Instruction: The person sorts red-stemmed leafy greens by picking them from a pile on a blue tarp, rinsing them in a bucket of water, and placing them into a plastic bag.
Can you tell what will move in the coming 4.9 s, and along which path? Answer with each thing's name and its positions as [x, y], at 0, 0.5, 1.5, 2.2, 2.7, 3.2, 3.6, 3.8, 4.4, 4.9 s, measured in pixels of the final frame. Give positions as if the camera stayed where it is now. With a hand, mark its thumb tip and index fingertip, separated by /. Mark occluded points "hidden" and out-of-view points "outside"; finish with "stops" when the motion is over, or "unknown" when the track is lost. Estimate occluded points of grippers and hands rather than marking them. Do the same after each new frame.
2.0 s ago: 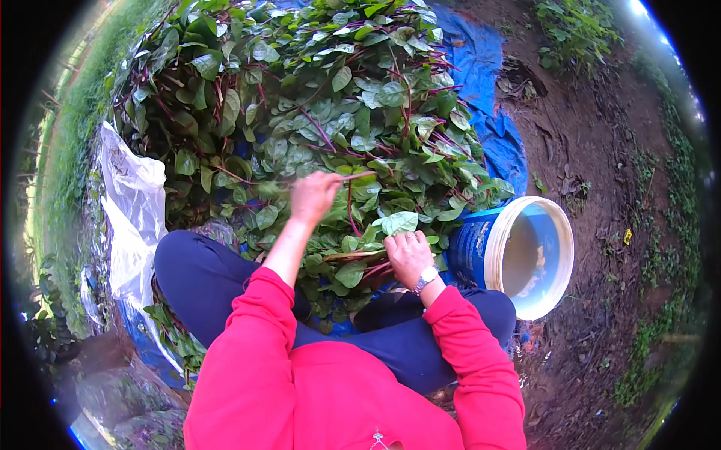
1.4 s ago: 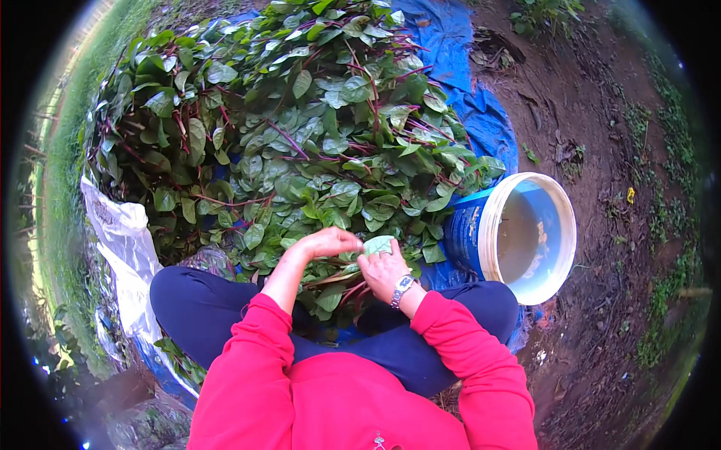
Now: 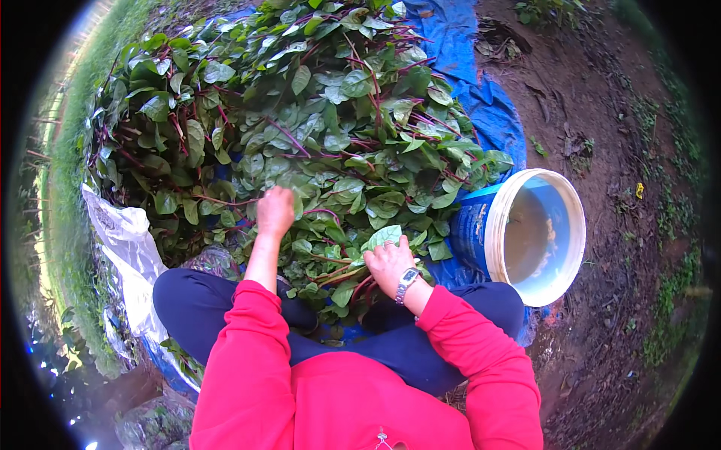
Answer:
bunch of red-stemmed leafy greens: [346, 277] [343, 275] [339, 272] [349, 268] [337, 272] [335, 310] [338, 305] [336, 290] [355, 288] [356, 270]
left hand: [289, 202]/[290, 202] [325, 226]/[332, 213] [346, 246]/[352, 238] [341, 198]/[354, 173] [302, 180]/[308, 155] [389, 246]/[396, 242] [373, 258]/[374, 249] [338, 168]/[325, 158] [369, 254]/[373, 246] [346, 230]/[341, 214]
right hand: [375, 259]/[376, 258] [372, 258]/[373, 256] [383, 256]/[371, 241] [373, 263]/[369, 250] [375, 259]/[367, 247] [349, 295]/[347, 291] [346, 293]/[344, 286] [363, 273]/[362, 267] [388, 263]/[379, 255] [394, 252]/[386, 244]

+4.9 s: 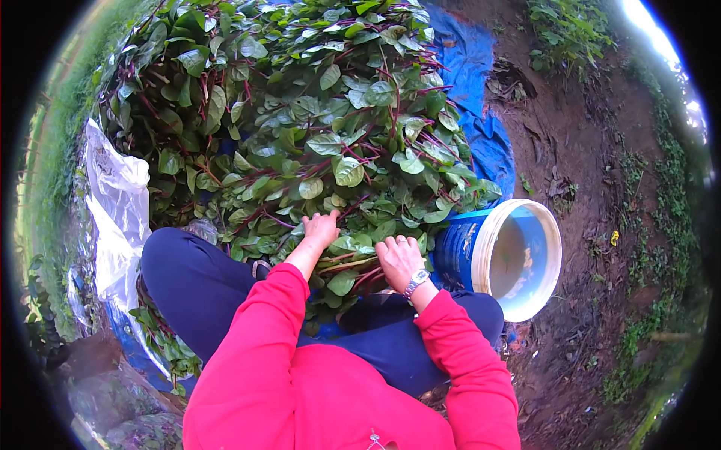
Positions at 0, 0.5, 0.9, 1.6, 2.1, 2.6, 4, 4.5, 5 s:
bunch of red-stemmed leafy greens: [347, 267] [341, 263] [341, 263] [333, 262] [343, 264] [333, 263] [344, 255] [340, 257] [343, 261]
left hand: [338, 229]/[335, 213] [350, 219]/[357, 217] [342, 160]/[345, 159] [336, 157]/[358, 145] [356, 219]/[366, 202] [224, 207]/[223, 205] [317, 147]/[310, 139] [350, 172]/[352, 168] [356, 156]/[354, 156]
right hand: [386, 255]/[380, 246] [385, 249]/[381, 243] [376, 251]/[374, 245] [373, 248]/[371, 242] [386, 249]/[383, 237] [377, 249]/[374, 241] [386, 250]/[384, 239] [382, 245]/[380, 239] [383, 255]/[381, 244]

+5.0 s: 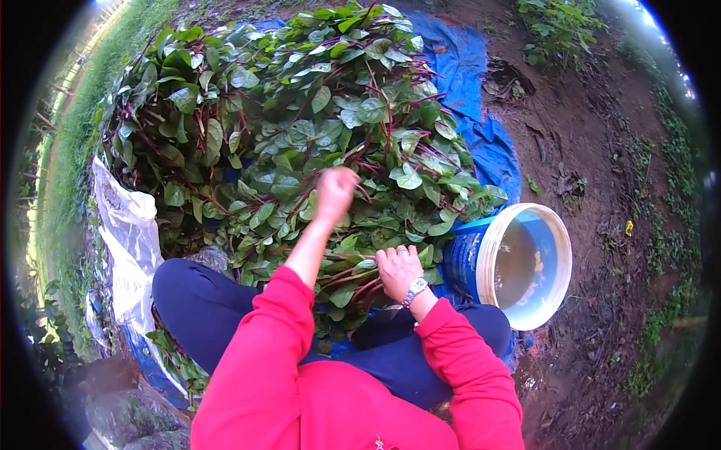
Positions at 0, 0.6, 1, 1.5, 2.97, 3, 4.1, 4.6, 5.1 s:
left hand: [354, 175]/[353, 176] [339, 194]/[349, 178] [359, 251]/[374, 243] [359, 167]/[355, 154] [332, 204]/[330, 197] [344, 208]/[342, 200] [336, 220]/[333, 208] [364, 252]/[374, 247] [327, 213]/[327, 207]

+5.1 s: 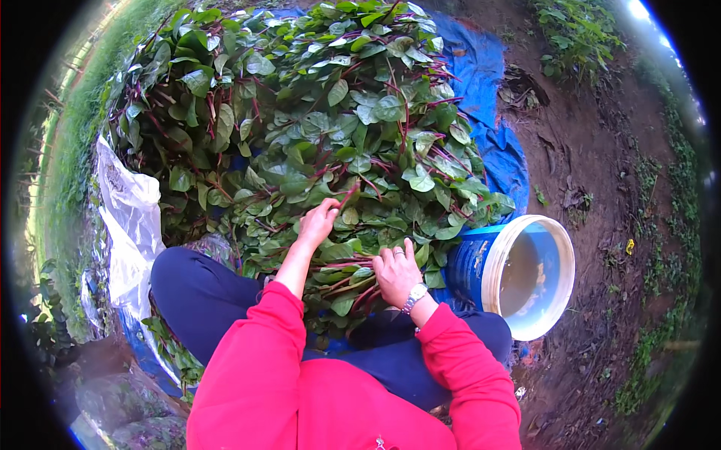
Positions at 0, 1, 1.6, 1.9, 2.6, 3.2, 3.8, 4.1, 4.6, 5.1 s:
bunch of red-stemmed leafy greens: [346, 281] [347, 284] [356, 290] [347, 286] [345, 286] [345, 288] [344, 298] [353, 301] [343, 292] [344, 292]
left hand: [336, 210]/[337, 203] [363, 213]/[365, 213] [368, 229]/[369, 218] [371, 223]/[377, 215] [309, 201]/[310, 194] [371, 216]/[368, 211] [373, 265]/[379, 249] [368, 242]/[369, 239] [372, 259]/[375, 255] [339, 225]/[342, 214]
right hand: [384, 272]/[381, 262] [387, 279]/[384, 266] [384, 279]/[382, 267] [384, 274]/[383, 263] [382, 281]/[380, 268] [380, 277]/[376, 265] [380, 290]/[376, 276] [378, 289]/[375, 277] [377, 278]/[375, 267] [379, 285]/[376, 273]

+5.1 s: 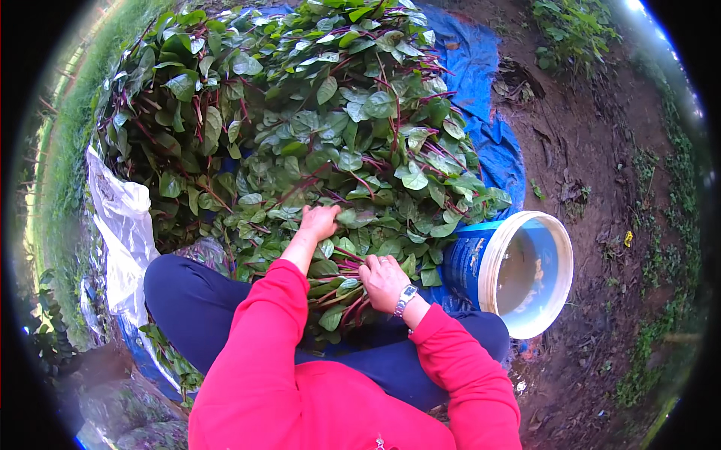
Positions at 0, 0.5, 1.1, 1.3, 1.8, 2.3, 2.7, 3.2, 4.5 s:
left hand: [330, 223]/[333, 212] [348, 253]/[363, 248] [353, 262]/[370, 260] [341, 217]/[355, 206] [369, 236]/[375, 233] [326, 203]/[325, 196] [305, 204]/[308, 198] [299, 208]/[299, 206] [328, 171]/[322, 163]

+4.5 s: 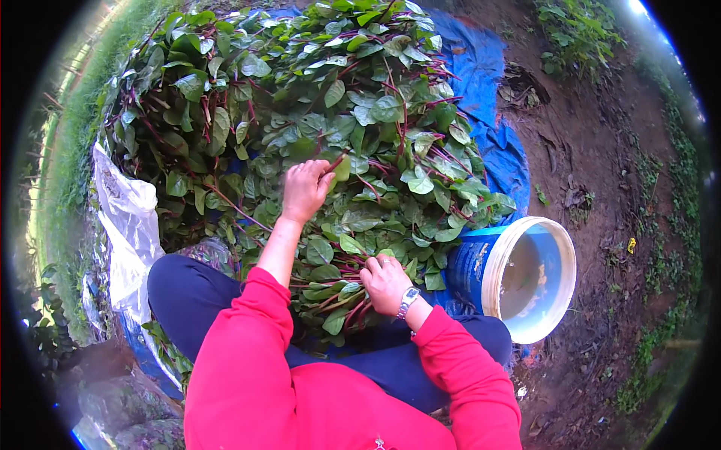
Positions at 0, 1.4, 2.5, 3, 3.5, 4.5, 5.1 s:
bunch of red-stemmed leafy greens: [338, 292] [349, 296] [346, 290] [344, 295] [341, 290] [341, 289] [359, 290]
left hand: [333, 175]/[328, 167] [364, 233]/[369, 224] [328, 166]/[321, 158] [369, 254]/[375, 254] [258, 229]/[259, 221] [380, 284]/[387, 233] [391, 282]/[401, 242]
right hand: [372, 286]/[370, 277] [371, 287]/[368, 275] [373, 284]/[368, 274] [377, 283]/[373, 273] [377, 282]/[372, 273] [384, 268]/[386, 252] [395, 266]/[393, 241]

